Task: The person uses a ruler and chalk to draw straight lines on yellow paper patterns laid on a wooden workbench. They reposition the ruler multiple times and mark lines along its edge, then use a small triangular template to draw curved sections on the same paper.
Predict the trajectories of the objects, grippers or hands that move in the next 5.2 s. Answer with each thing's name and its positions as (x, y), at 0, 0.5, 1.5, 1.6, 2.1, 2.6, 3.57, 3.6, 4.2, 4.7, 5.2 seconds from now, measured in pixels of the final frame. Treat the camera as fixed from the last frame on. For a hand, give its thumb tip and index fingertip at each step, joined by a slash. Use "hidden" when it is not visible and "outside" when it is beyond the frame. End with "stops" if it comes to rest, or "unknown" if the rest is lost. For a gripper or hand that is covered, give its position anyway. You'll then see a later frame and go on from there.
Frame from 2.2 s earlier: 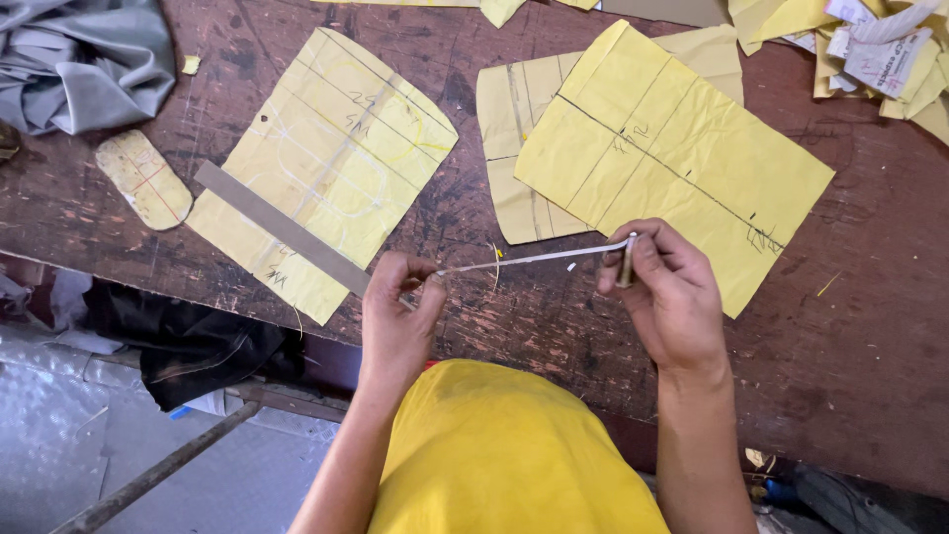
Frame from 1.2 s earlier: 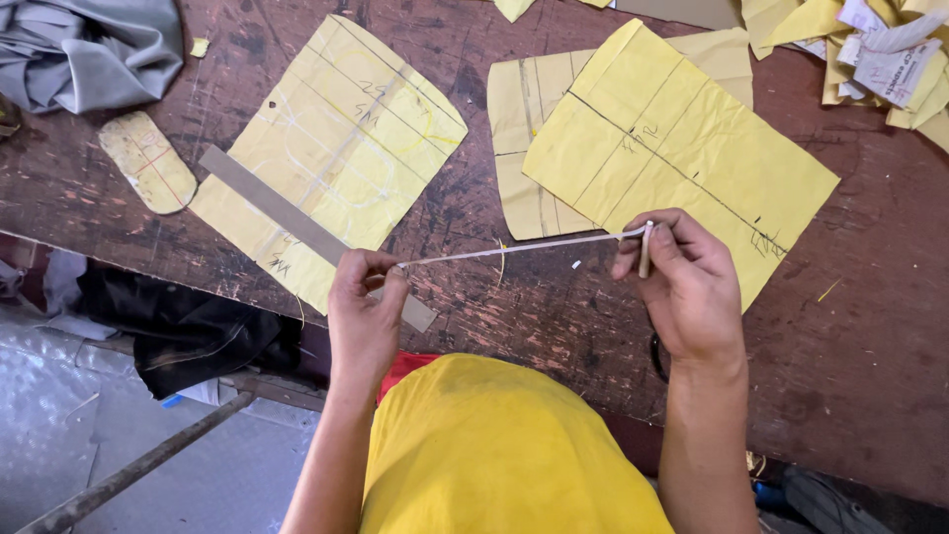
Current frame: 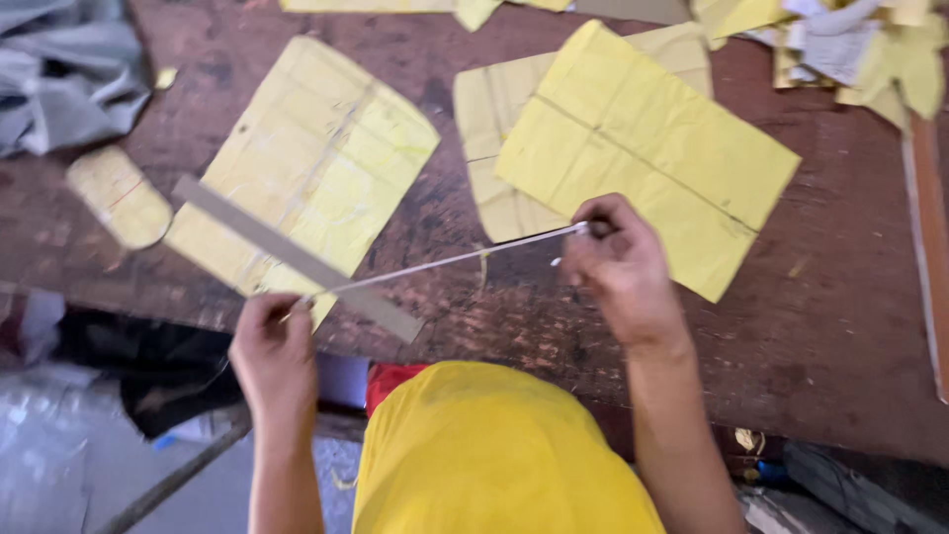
white peel-off marking pencil: (590, 228) (578, 245) (571, 229) (566, 226) (395, 294) (379, 296) (464, 176) (457, 187) (412, 254) (578, 248) (705, 193)
thin white paper strip: (442, 263) (427, 277) (183, 358) (205, 381) hidden hidden hidden hidden hidden hidden hidden
long grey-brown ruler: (298, 258) (298, 258) (298, 258) (298, 258) (298, 258) (209, 247) (446, 72) (503, 64) stops
oval template with red cross lines: (120, 197) (120, 197) (120, 197) (120, 197) (120, 197) (120, 197) (19, 210) (15, 209) (309, 194) (514, 192) (682, 98)
yellow paper pattern with white chalk outlines: (307, 178) (307, 178) (307, 178) (307, 178) (307, 178) (307, 178) (307, 178) (307, 178) (307, 178) (307, 178) (365, 189)
left hand: (300, 308)/(298, 308) (284, 310)/(282, 310) (189, 401)/(189, 410) (206, 409)/(199, 420) (223, 407)/(213, 390) (213, 275)/(195, 250) (136, 262)/(129, 259) (131, 265)/(125, 264) (323, 240)/(323, 238) (434, 253)/(439, 241) (429, 261)/(404, 225)
right hand: (575, 236)/(569, 225) (591, 237)/(572, 237) (566, 220)/(549, 218) (554, 221)/(539, 224) (380, 299)/(383, 285) (369, 300)/(378, 290) (452, 181)/(454, 165) (442, 192)/(445, 178) (380, 253)/(387, 242) (551, 240)/(558, 227) (678, 186)/(686, 165)

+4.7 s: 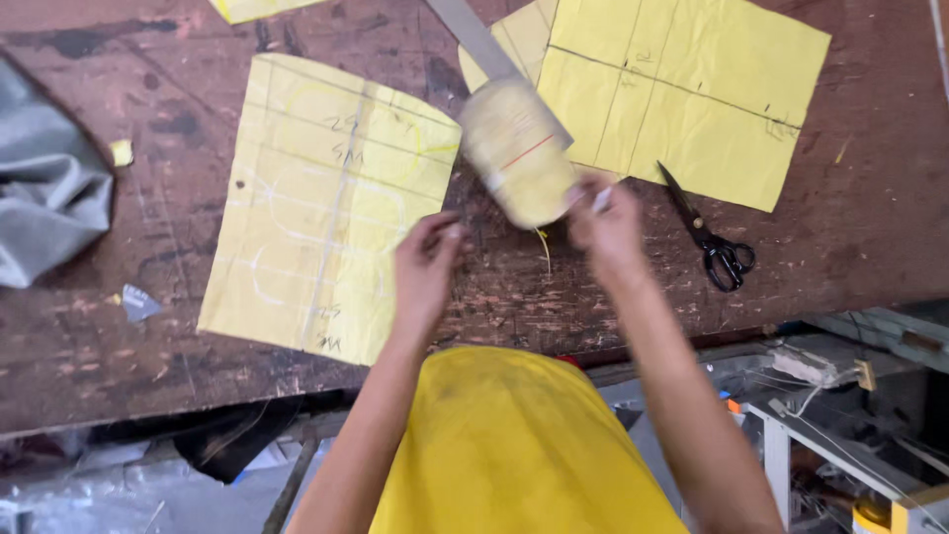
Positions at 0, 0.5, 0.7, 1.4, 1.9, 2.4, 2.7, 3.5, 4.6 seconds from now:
white peel-off marking pencil: (601, 200) (706, 111) (612, 191) (552, 185) (624, 123) (584, 140) (440, 221) (388, 286) (383, 293)
oval template with red cross lines: (519, 153) (666, 14) stops
yellow paper pattern with white chalk outlines: (329, 211) (342, 181) (330, 168) (344, 145) (359, 181) stops
small grey triangular template: (139, 304) (139, 304) (139, 304) (139, 304) (139, 304) (98, 275) (170, 310) (312, 361) (307, 353)
left hand: (455, 242)/(453, 226) (440, 247)/(403, 214) (415, 234)/(382, 206) (437, 238)/(405, 203) (242, 272)/(212, 259) (148, 268)/(102, 261) (198, 294)/(183, 281) (342, 340)/(325, 325) (347, 329)/(336, 310)
right hand: (572, 199)/(573, 181) (679, 109)/(683, 84) (595, 193)/(594, 158) (551, 182)/(546, 169) (596, 119)/(601, 113) (561, 130)/(567, 111) (414, 232)/(400, 206) (376, 301)/(370, 292) (369, 305)/(355, 290)

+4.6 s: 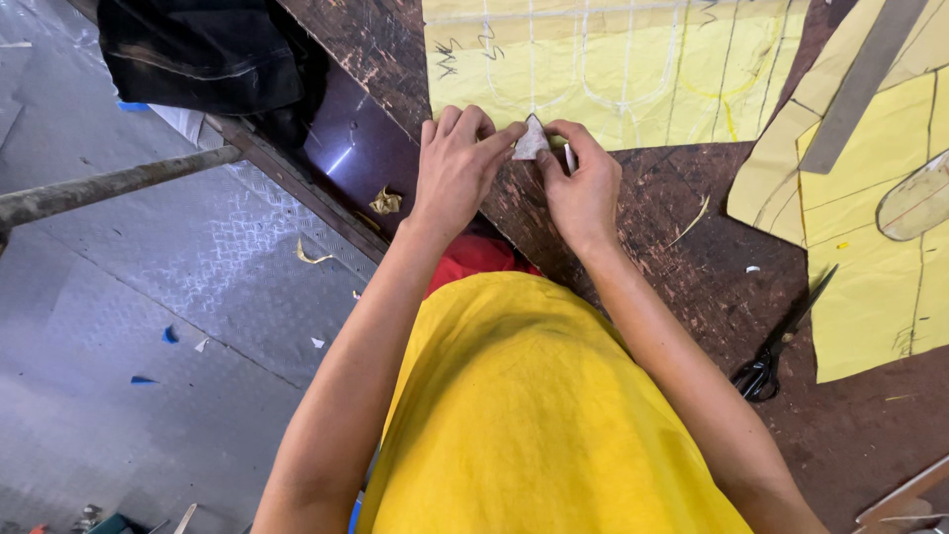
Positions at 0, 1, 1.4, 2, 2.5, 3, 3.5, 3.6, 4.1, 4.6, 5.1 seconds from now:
white peel-off marking pencil: (569, 157) (605, 151) (566, 152) (567, 153) (566, 148) (546, 118) (550, 117) (549, 118) (561, 108) (534, 83) (707, 181)
left hand: (507, 151)/(523, 124) (510, 154)/(527, 122) (508, 153)/(528, 123) (508, 152)/(527, 122) (508, 154)/(523, 120) (499, 154)/(513, 122) (495, 156)/(513, 126) (492, 156)/(513, 126) (489, 155)/(511, 126) (493, 153)/(510, 124) (498, 145)/(512, 108)
right hand: (543, 152)/(549, 126) (575, 146)/(585, 134) (547, 152)/(542, 122) (546, 154)/(543, 122) (547, 149)/(545, 109) (536, 121)/(532, 107) (536, 118)/(533, 108) (537, 122)/(534, 113) (562, 106)/(547, 106) (530, 110)/(518, 97) (701, 175)/(729, 125)

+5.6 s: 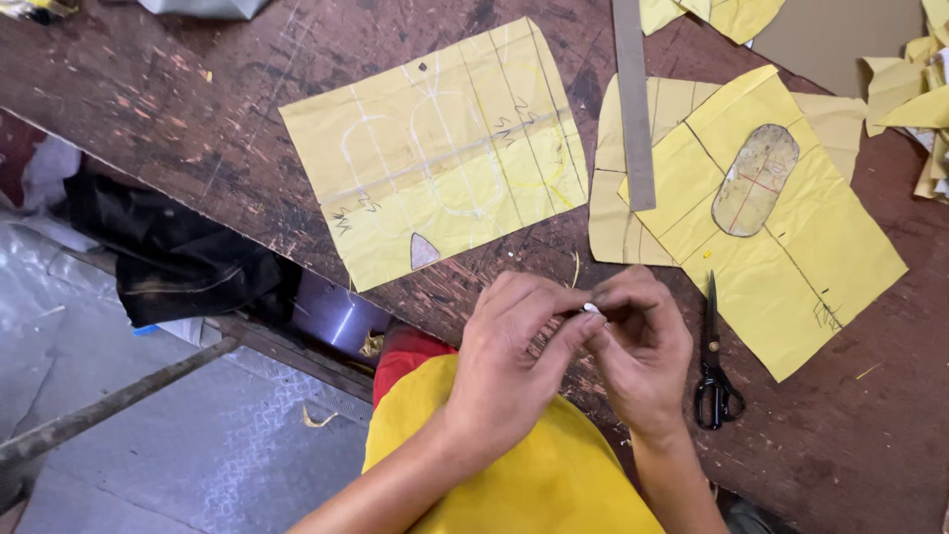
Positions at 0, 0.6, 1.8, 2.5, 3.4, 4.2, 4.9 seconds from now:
white peel-off marking pencil: (595, 311) (612, 315) (612, 322) (600, 315) (608, 282) (626, 288) (613, 295)
thin white paper strip: hidden hidden hidden (588, 321) (570, 298) (543, 288) (495, 296)
left hand: (586, 328)/(578, 307) (619, 330)/(623, 312) (601, 333)/(598, 324) (580, 332)/(577, 328) (529, 325)/(520, 316) (459, 312)/(452, 308) (377, 324)/(376, 318)
right hand: (581, 323)/(600, 301) (609, 335)/(616, 306) (613, 336)/(617, 312) (614, 316)/(591, 310) (610, 286)/(596, 272) (638, 269)/(609, 261) (628, 282)/(600, 273)

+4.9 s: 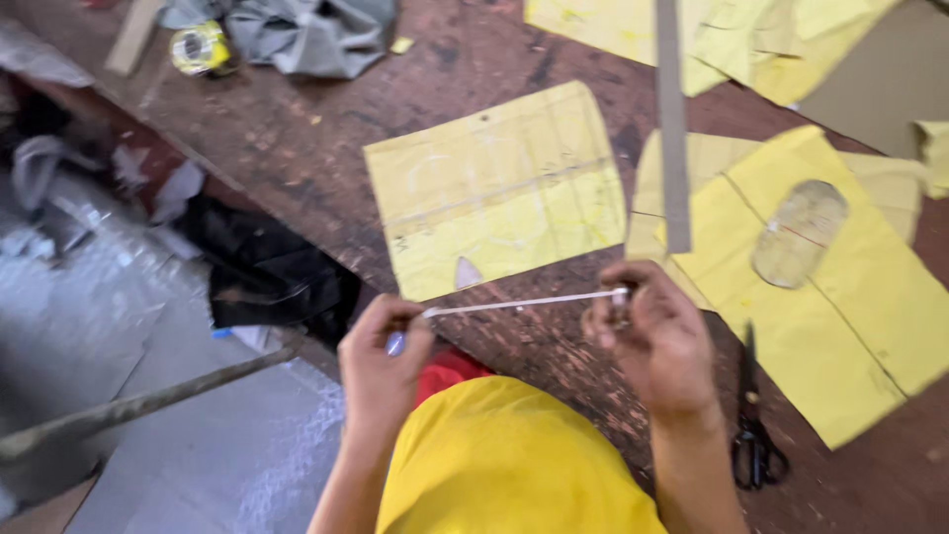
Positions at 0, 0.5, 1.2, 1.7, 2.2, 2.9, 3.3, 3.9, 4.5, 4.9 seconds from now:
white peel-off marking pencil: (618, 307) (612, 302) (607, 302) (603, 301) (594, 310) (595, 327) (581, 321) (573, 345) (632, 355) (586, 365)
thin white paper strip: (519, 304) (504, 308) (482, 310) (460, 312) (441, 324) (420, 336) (336, 312) (317, 365) hidden hidden
left hand: (422, 322)/(422, 317) (398, 323)/(397, 320) (359, 332)/(361, 329) (320, 339)/(319, 334) (289, 350)/(288, 347) (257, 369)/(253, 362) (224, 382)/(216, 369) (287, 388)/(287, 389) (335, 398)/(325, 364) (478, 353)/(482, 328)
right hand: (631, 296)/(607, 288) (621, 297)/(605, 291) (614, 291)/(599, 287) (609, 298)/(591, 291) (598, 310)/(587, 304) (608, 303)/(584, 307) (591, 310)/(563, 312) (570, 348)/(568, 338) (629, 327)/(629, 336) (573, 347)/(570, 357)

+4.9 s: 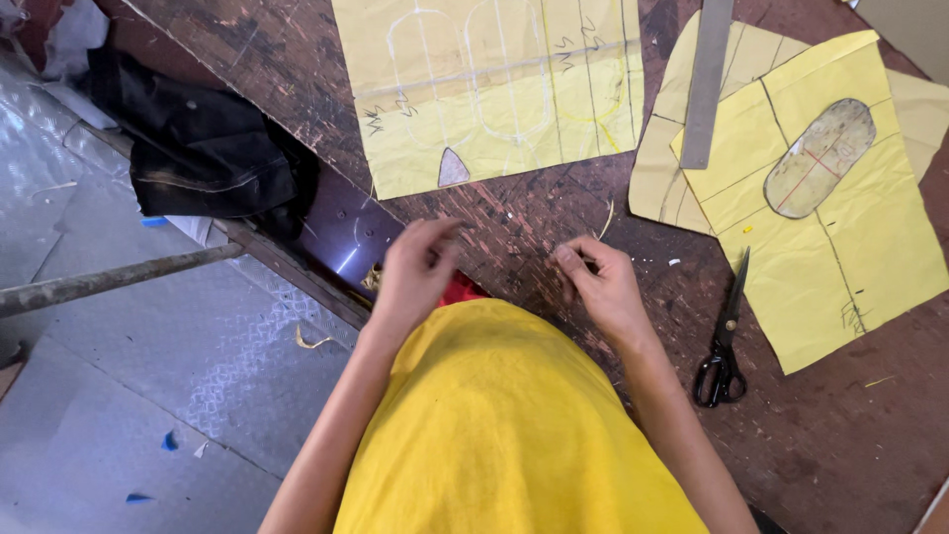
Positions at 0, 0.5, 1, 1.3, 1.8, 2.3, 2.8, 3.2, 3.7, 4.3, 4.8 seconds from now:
white peel-off marking pencil: (571, 271) (546, 273) (538, 270) (545, 238) (475, 156) (479, 150) (481, 152) (485, 162) (482, 163) (471, 155) (484, 171)
small grey triangular template: (452, 168) (452, 168) (452, 168) (452, 168) (430, 158) (422, 153) (425, 159) (427, 164) (422, 168) stops
left hand: (453, 250)/(459, 222) (535, 270)/(537, 258) (497, 248)/(500, 244) (455, 202)/(449, 191) (463, 188)/(450, 164) (460, 188)/(446, 163) (452, 193)/(447, 163) (444, 195)/(446, 162) (439, 201)/(443, 161) stops
right hand: (559, 251)/(554, 262) (549, 270)/(544, 246) (541, 276)/(538, 266) (541, 243)/(537, 227) (470, 162)/(467, 148) (474, 154)/(471, 141) (477, 156)/(471, 146) (474, 176)/(461, 165) (475, 168)/(462, 156) (465, 161)/(458, 155) (475, 176)/(468, 170)

